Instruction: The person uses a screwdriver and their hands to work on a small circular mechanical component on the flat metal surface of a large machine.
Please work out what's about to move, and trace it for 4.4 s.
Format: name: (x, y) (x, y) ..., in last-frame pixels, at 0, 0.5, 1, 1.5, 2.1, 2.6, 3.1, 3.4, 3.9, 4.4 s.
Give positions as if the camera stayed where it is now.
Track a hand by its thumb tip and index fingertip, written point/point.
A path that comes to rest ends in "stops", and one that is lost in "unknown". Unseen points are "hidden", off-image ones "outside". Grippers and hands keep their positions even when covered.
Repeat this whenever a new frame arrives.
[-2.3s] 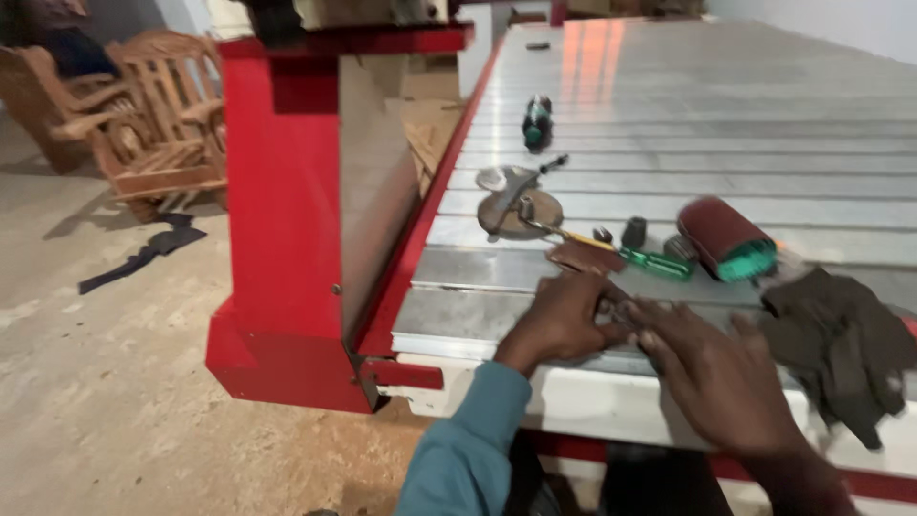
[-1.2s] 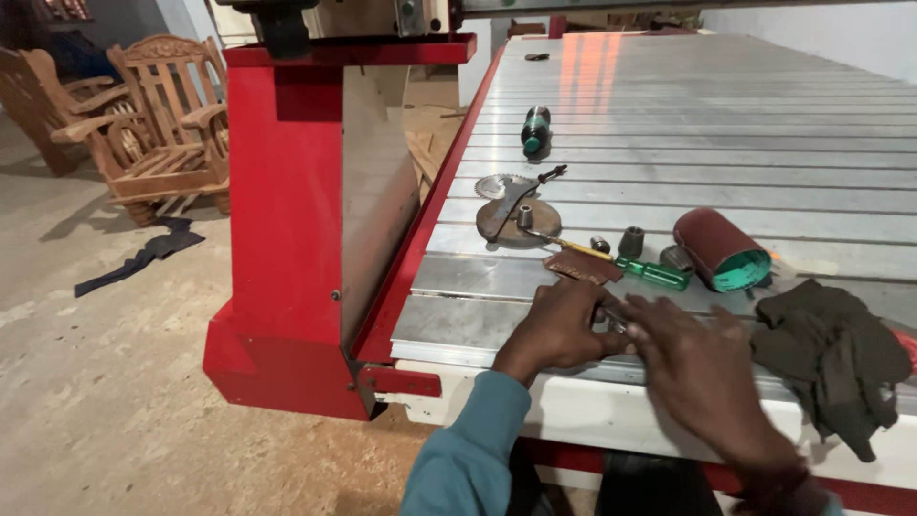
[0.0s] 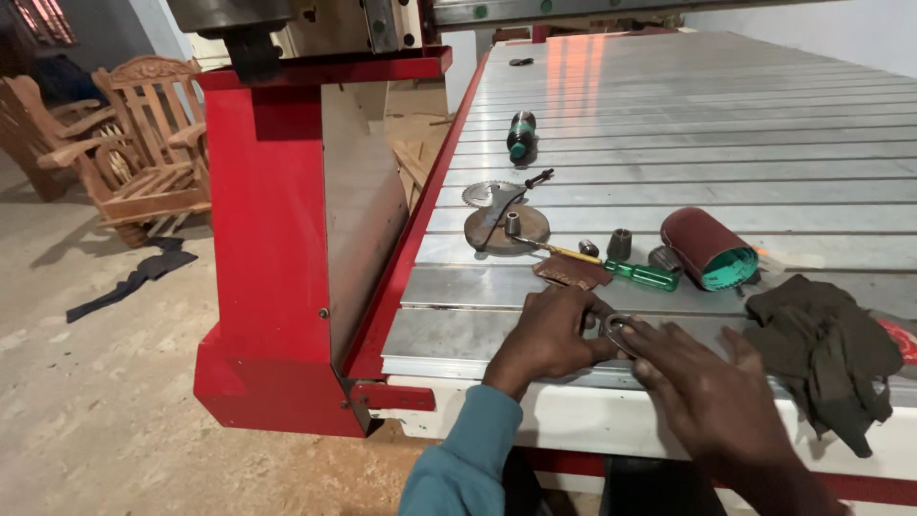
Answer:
round metal collet nut: (619, 330) (610, 323) (595, 322) (614, 324) (603, 323) (611, 328) (618, 328) (626, 325) (576, 271) (566, 271)
dark gray sanding pad: (602, 310) (604, 305) (600, 307) (601, 301) (599, 304) (602, 309) (659, 335) (703, 290) (689, 299) (694, 303)
left hand: (621, 351)/(604, 313) (617, 351)/(601, 317) (620, 348)/(602, 311) (615, 351)/(597, 316) (615, 346)/(596, 310) (622, 353)/(603, 319) (618, 354)/(609, 313) (630, 358)/(619, 307) (590, 300)/(573, 248) (586, 293)/(560, 252)
right hand: (643, 364)/(624, 322) (632, 336)/(616, 302) (629, 356)/(611, 321) (636, 341)/(618, 307) (628, 352)/(610, 314) (629, 335)/(614, 307) (667, 311)/(656, 301) (714, 278)/(695, 269) (681, 297)/(687, 286) (685, 302)/(694, 296)

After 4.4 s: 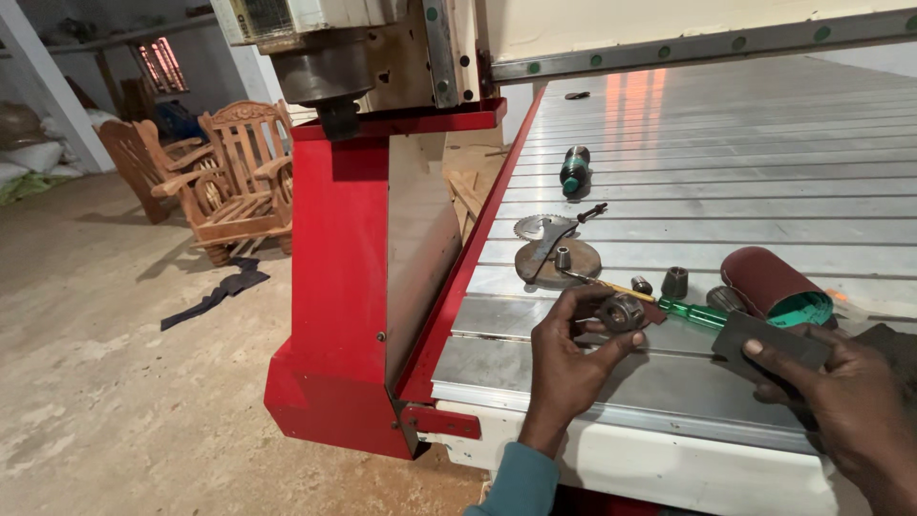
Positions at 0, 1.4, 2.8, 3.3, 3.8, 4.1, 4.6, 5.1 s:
round metal collet nut: (620, 314) (621, 318) (627, 318) (622, 320) (633, 321) (625, 319) (642, 329) (654, 339)
dark gray sanding pad: (767, 353) (769, 356) (640, 317) (643, 318) (659, 310) (658, 314) (665, 315) (677, 319)
left hand: (642, 337)/(614, 294) (643, 340)/(632, 301) (628, 333)/(636, 320) (636, 338)/(640, 323) (643, 343)/(640, 331) (643, 343)/(642, 327) (646, 347)/(642, 333) (657, 364)/(656, 349)
right hand: (755, 352)/(767, 345) (752, 357)/(755, 340) (648, 342)/(645, 298) (667, 333)/(646, 312) (681, 316)/(651, 312) (683, 317)/(653, 310) (688, 309)/(654, 323) (703, 306)/(673, 316)

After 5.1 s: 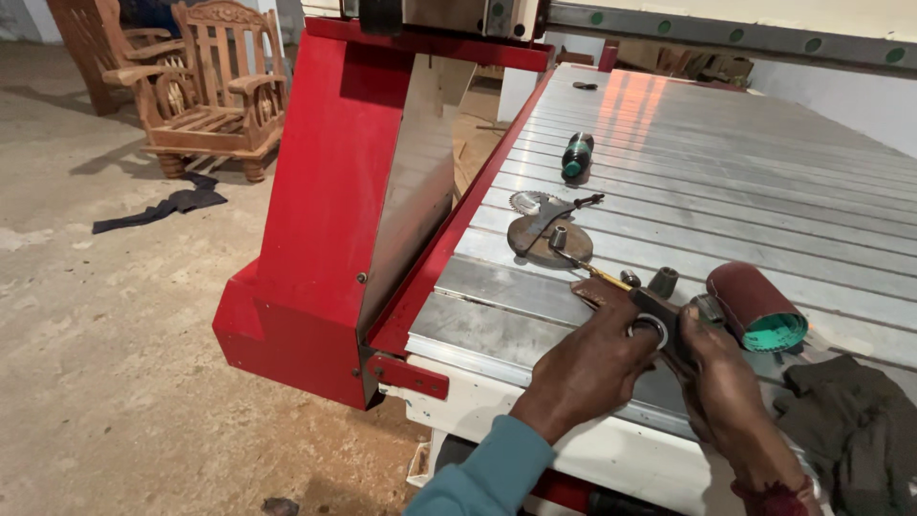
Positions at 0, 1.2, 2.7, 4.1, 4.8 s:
round metal collet nut: (648, 333) (630, 316) (615, 312) (624, 314) (647, 337)
dark gray sanding pad: (663, 318) (655, 318) (637, 307) (643, 306) (647, 317)
left hand: (645, 356)/(647, 342) (629, 340)/(636, 326) (626, 335)/(628, 325) (626, 348)/(636, 334) (637, 366)/(657, 345)
right hand: (693, 310)/(658, 315) (679, 317)/(644, 320) (660, 319)/(636, 293) (663, 320)/(636, 301) (670, 316)/(633, 309)

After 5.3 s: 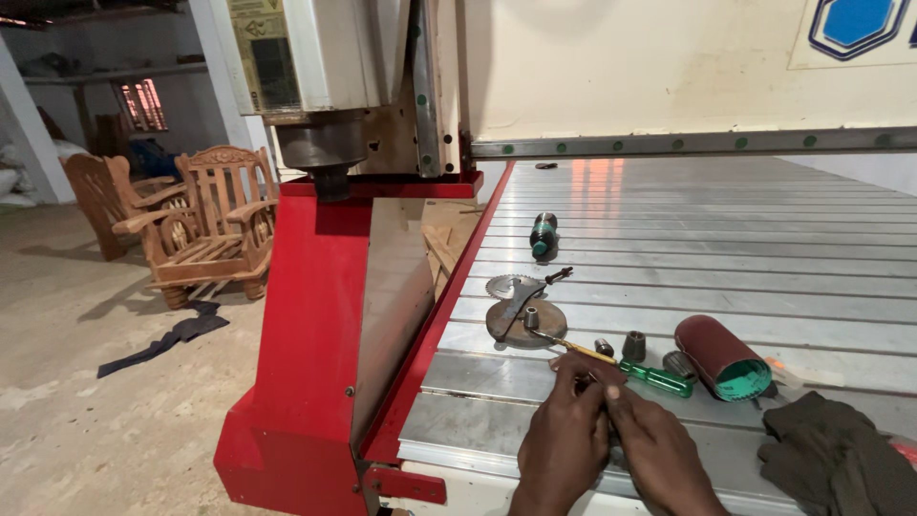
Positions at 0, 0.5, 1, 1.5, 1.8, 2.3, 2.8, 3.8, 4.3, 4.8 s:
round metal collet nut: (586, 386) (626, 440) (625, 402) (633, 379) (620, 393) (627, 390) (632, 397) (617, 385) (622, 387) (653, 402)
dark gray sanding pad: (608, 383) (642, 380) (655, 389) (641, 377) (630, 382) (638, 377) (643, 384) (631, 378) (640, 379) (658, 376)
left hand: (599, 416)/(610, 388) (633, 468)/(635, 420) (644, 419)/(626, 398) (630, 399)/(637, 378) (625, 389)/(621, 376) (623, 407)/(629, 382) (639, 417)/(633, 394) (621, 400)/(620, 383) (620, 400)/(623, 384) (659, 436)/(657, 413)
right hand: (612, 389)/(606, 400) (670, 369)/(642, 377) (685, 373)/(669, 374) (654, 377)/(631, 367) (637, 400)/(632, 371) (655, 390)/(631, 370) (661, 380)/(625, 363) (653, 389)/(627, 366) (661, 390)/(634, 370) (676, 379)/(642, 376)

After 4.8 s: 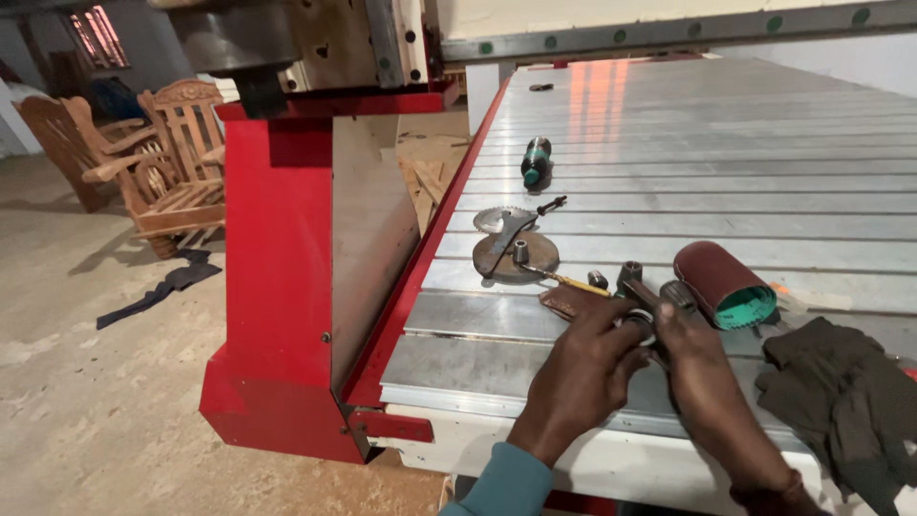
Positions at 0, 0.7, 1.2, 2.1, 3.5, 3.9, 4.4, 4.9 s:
round metal collet nut: (638, 325) (618, 314) (628, 336) (623, 322) (623, 324) (611, 312) (607, 315) (616, 320)
left hand: (644, 358)/(642, 336) (619, 337)/(625, 317) (638, 366)/(633, 350) (630, 350)/(633, 325) (626, 350)/(630, 325) (612, 332)/(615, 309) (609, 334)/(614, 312) (620, 342)/(618, 322)
right hand: (663, 301)/(629, 301) (653, 309)/(626, 295) (645, 309)/(618, 292) (646, 309)/(620, 285) (659, 300)/(626, 292) (663, 303)/(627, 290) (653, 304)/(621, 290) (638, 302)/(618, 282)

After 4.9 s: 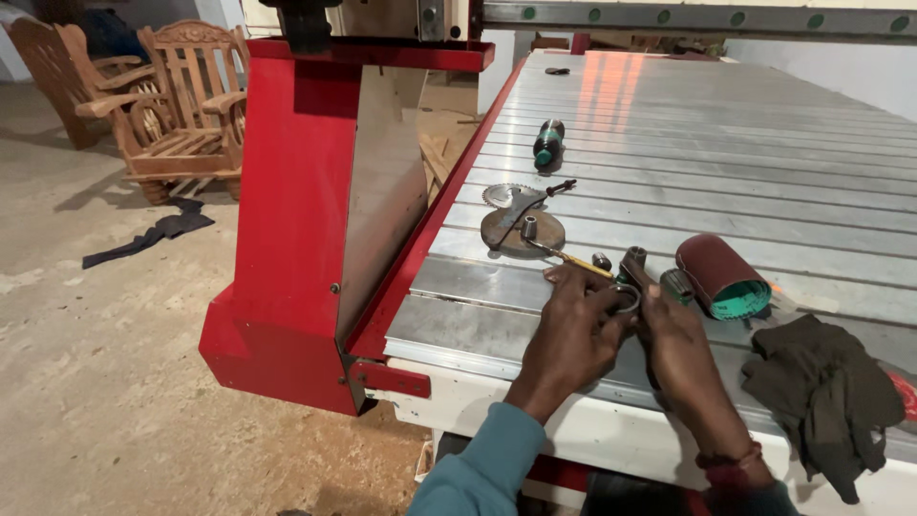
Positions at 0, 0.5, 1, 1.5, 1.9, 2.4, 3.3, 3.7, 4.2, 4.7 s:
round metal collet nut: (623, 300) (603, 296) (594, 282) (618, 298) (620, 293) (601, 292) (610, 304) (598, 288) (601, 298) (624, 305)
left hand: (624, 321)/(624, 301) (610, 298)/(604, 280) (601, 292)/(596, 283) (609, 308)/(617, 291) (609, 310)/(619, 291) (595, 298)/(596, 281) (619, 304)/(612, 280) (605, 296)/(600, 276) (605, 306)/(602, 285) (630, 332)/(627, 308)
right hand: (646, 285)/(626, 265) (628, 295)/(615, 267) (641, 294)/(629, 273) (663, 285)/(632, 264) (659, 288)/(631, 270) (659, 293)/(637, 273) (643, 294)/(623, 274) (641, 297)/(620, 272) (645, 298)/(623, 275) (663, 284)/(625, 277)

